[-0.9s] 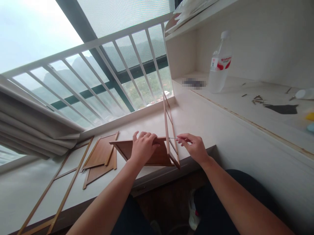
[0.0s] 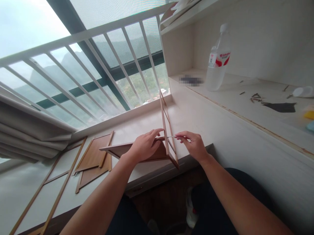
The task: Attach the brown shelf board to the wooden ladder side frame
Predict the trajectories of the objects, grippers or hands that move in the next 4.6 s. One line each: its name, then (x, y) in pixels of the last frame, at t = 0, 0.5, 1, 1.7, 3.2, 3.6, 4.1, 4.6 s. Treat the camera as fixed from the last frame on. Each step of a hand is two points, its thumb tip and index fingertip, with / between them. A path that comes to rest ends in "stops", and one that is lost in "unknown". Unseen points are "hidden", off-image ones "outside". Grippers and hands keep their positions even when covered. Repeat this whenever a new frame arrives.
small metal screwdriver: (176, 136) (175, 138) (175, 133) (174, 137) (176, 153) (176, 152) (175, 140) (176, 135)
left hand: (159, 141)/(164, 131) (171, 144)/(168, 131) stops
right hand: (178, 137)/(175, 136) (179, 138)/(174, 138) (179, 132)/(176, 131) (179, 137)/(176, 138) (185, 160)/(172, 154) (184, 159)/(171, 152) (177, 141)/(174, 139) (180, 137)/(177, 135)

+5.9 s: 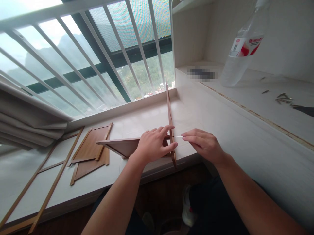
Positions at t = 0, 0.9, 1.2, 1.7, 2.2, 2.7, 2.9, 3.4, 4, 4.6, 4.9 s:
right hand: (189, 141)/(181, 142) (187, 139)/(181, 141) (187, 139)/(181, 142) (188, 140)/(182, 142) (187, 141)/(181, 142) (187, 141)/(181, 142) (187, 141)/(181, 143) (185, 139)/(180, 142) (183, 139)/(181, 139) (182, 138)/(178, 137) (182, 137)/(179, 134)

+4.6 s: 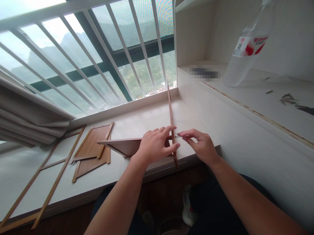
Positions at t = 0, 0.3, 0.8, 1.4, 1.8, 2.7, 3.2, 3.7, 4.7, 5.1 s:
right hand: (184, 137)/(180, 136) (184, 137)/(181, 133) (184, 139)/(181, 137) (184, 138)/(182, 141) (184, 137)/(182, 142) (182, 140)/(179, 137) stops

